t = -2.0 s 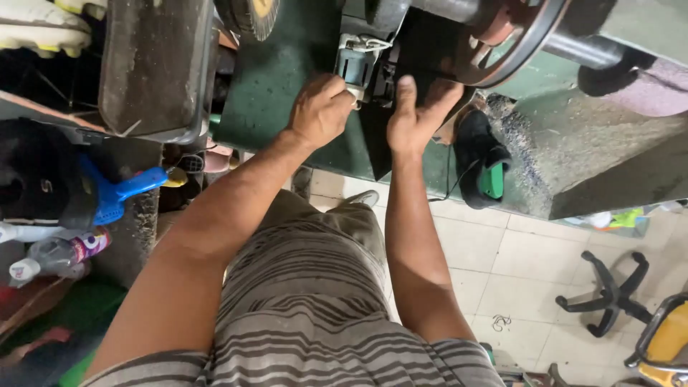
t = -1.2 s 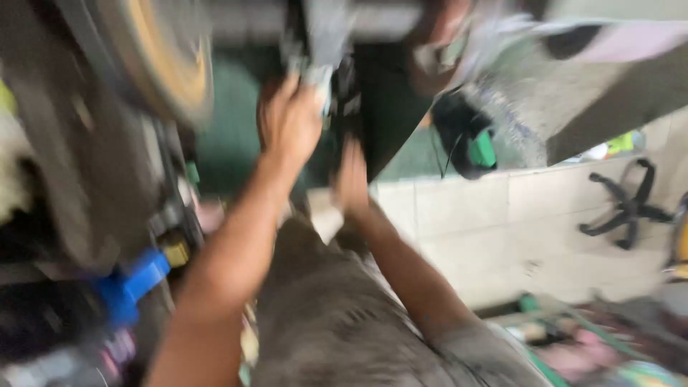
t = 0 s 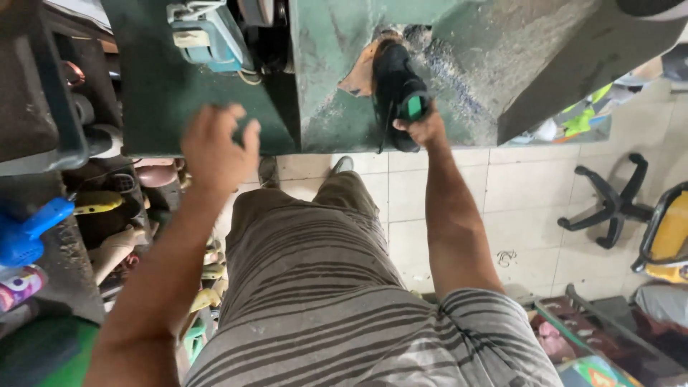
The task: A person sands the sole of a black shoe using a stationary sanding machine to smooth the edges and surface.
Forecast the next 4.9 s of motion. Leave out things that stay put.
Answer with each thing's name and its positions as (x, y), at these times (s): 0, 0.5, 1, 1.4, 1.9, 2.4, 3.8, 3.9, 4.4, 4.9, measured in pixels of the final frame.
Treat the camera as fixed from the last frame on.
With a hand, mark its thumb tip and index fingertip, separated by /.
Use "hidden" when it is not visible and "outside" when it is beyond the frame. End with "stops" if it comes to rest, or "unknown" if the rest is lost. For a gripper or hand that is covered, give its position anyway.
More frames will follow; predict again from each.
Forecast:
black shoe with tan sole and green insert: (399, 95) (437, 141) (469, 140) (534, 122) (584, 114) (591, 113) (595, 108) (599, 109) (604, 109) (607, 112)
left hand: (254, 120)/(242, 113) (414, 162)/(389, 106) (482, 140)/(487, 76) (580, 106)/(567, 59) (634, 116)/(611, 42) (677, 108)/(613, 30) (676, 100)/(619, 29) (685, 101)/(625, 27) (680, 98)/(624, 29) (657, 124)/(605, 48)
right hand: (393, 122)/(420, 100) (430, 183)/(433, 159) (492, 149)/(532, 97) (564, 89)/(581, 53) (607, 60)/(611, 28) (608, 46)/(607, 17) (612, 47)/(605, 19) (620, 47)/(612, 17) (615, 46)/(613, 16) (623, 67)/(622, 24)

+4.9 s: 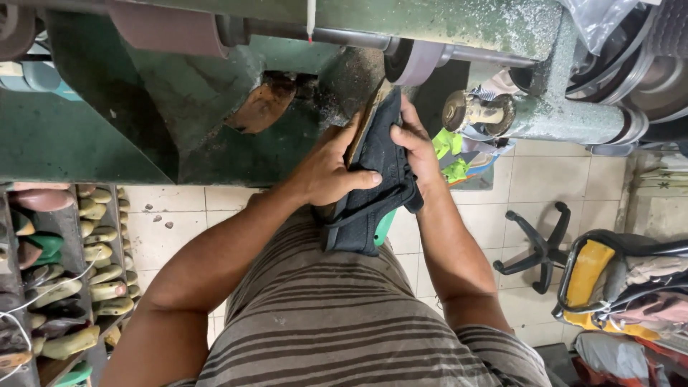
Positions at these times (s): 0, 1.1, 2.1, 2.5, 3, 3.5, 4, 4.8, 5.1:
black shoe with tan sole and green insert: (372, 170) (384, 174) (382, 169) (378, 169) (374, 165) (358, 154) (362, 161) (385, 169) (396, 170)
left hand: (387, 185)/(366, 113) (389, 185)/(367, 113) (394, 173)/(370, 106) (398, 182)/(374, 110) (391, 173)/(370, 102) (359, 192)/(359, 120) (372, 184)/(358, 106) (404, 186)/(375, 112) (407, 186)/(380, 114)
right hand: (392, 131)/(392, 94) (391, 137)/(398, 94) (391, 118)/(388, 91) (393, 126)/(391, 90) (395, 121)/(390, 87) (379, 156)/(380, 113) (370, 135)/(391, 92) (365, 140)/(387, 94) (364, 141)/(391, 93)

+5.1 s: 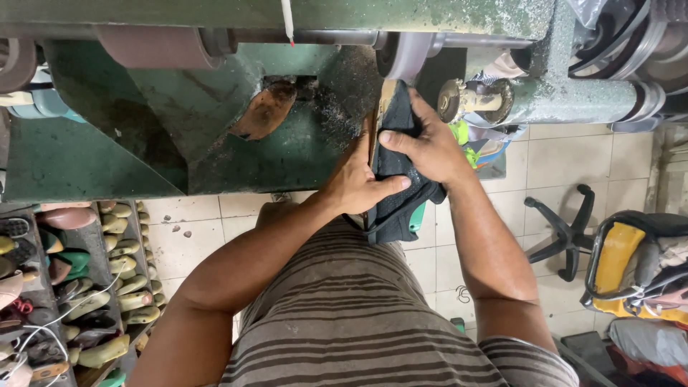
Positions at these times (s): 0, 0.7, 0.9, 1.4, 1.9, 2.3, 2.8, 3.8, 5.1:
black shoe with tan sole and green insert: (399, 164) (411, 166) (413, 166) (410, 158) (404, 155) (397, 158) (385, 154) (371, 155) (409, 154)
left hand: (411, 180)/(379, 108) (416, 180)/(388, 118) (418, 180)/(387, 115) (424, 161)/(395, 107) (425, 158)/(377, 94) (416, 163)/(370, 99) (407, 158)/(365, 95) (383, 182)/(355, 107) (395, 131)/(379, 87)
right hand: (364, 137)/(389, 86) (373, 143)/(403, 90) (374, 146)/(401, 95) (377, 123)/(382, 94) (390, 112)/(388, 93) (388, 117)/(381, 94) (378, 105)/(371, 89) (365, 140)/(373, 96) (373, 162)/(410, 90)

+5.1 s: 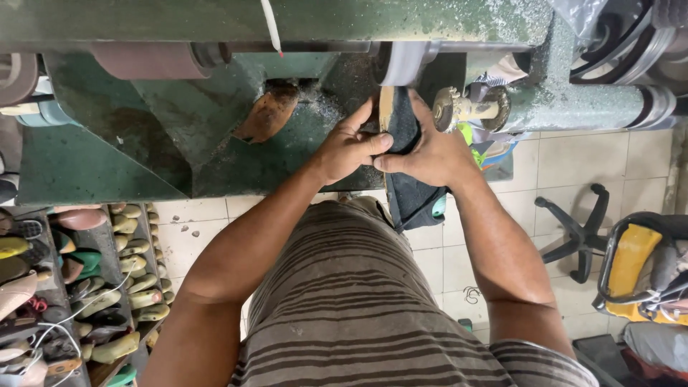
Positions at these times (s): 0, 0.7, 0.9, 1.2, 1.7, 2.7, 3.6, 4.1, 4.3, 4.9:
black shoe with tan sole and green insert: (409, 161) (412, 164) (412, 164) (414, 163) (412, 164) (402, 164) (388, 154) (371, 173) (370, 151) (341, 125)
left hand: (394, 139)/(379, 93) (400, 129)/(381, 91) (401, 137)/(385, 97) (401, 139)/(385, 97) (405, 124)/(386, 90) (397, 124)/(374, 89) (395, 169)/(372, 106) (377, 158)/(345, 121) (378, 199)/(345, 129) (343, 155)/(351, 89)
right hand: (372, 170)/(410, 96) (364, 165)/(396, 95) (379, 169)/(405, 106) (379, 171)/(408, 106) (365, 158)/(378, 115) (371, 155)/(377, 113) (354, 175)/(387, 99) (370, 157)/(373, 133) (370, 153)/(381, 135) (366, 158)/(378, 102)

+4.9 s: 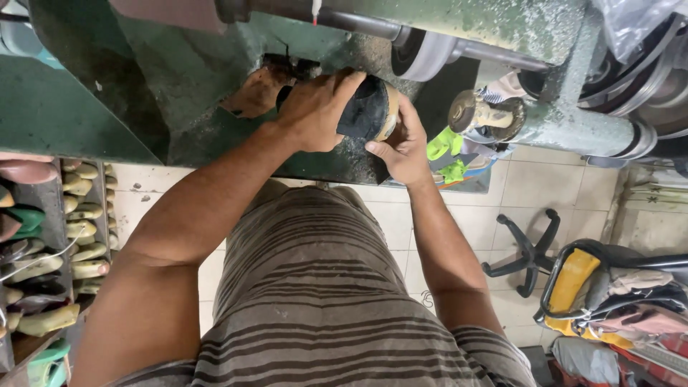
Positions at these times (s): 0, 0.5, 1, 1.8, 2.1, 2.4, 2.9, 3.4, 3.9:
black shoe with tan sole and green insert: (346, 108) (354, 98) (351, 109) (349, 133) (345, 136) (343, 140) (341, 152) stops
left hand: (341, 139)/(362, 72) (349, 134)/(368, 60) (348, 135)/(365, 75) (349, 157)/(361, 92) (355, 153)/(360, 94) (364, 146)/(362, 98) (368, 160)/(361, 120) (374, 147)/(361, 132) (370, 150)/(358, 138)
right hand: (369, 145)/(389, 89) (379, 131)/(390, 81) (374, 129)/(395, 79) (382, 132)/(396, 90) (385, 120)/(392, 89) (390, 102)/(390, 80) (390, 120)/(390, 98) (394, 94)/(388, 86) (397, 105)/(390, 99)

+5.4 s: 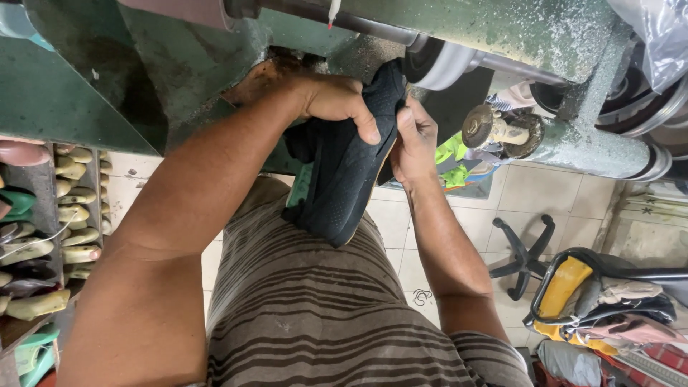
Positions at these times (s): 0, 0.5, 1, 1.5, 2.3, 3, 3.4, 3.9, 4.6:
black shoe with tan sole and green insert: (346, 157) (345, 171) (345, 164) (345, 153) (347, 164) (323, 205) (278, 213) (252, 237) (315, 325)
left hand: (374, 138)/(373, 141) (384, 172)/(368, 150) (379, 156)/(365, 143) (373, 128)/(373, 135) (378, 152)/(376, 137) (360, 228)/(355, 152) (316, 238)/(322, 163) (270, 261)/(277, 220) (325, 351)/(367, 288)
right hand: (405, 111)/(390, 91) (402, 138)/(396, 115) (405, 117)/(396, 102) (405, 104)/(384, 83) (405, 113)/(392, 103) (395, 157)/(409, 135) (357, 166)/(363, 168) (349, 193)/(354, 197) (401, 327)/(390, 313)

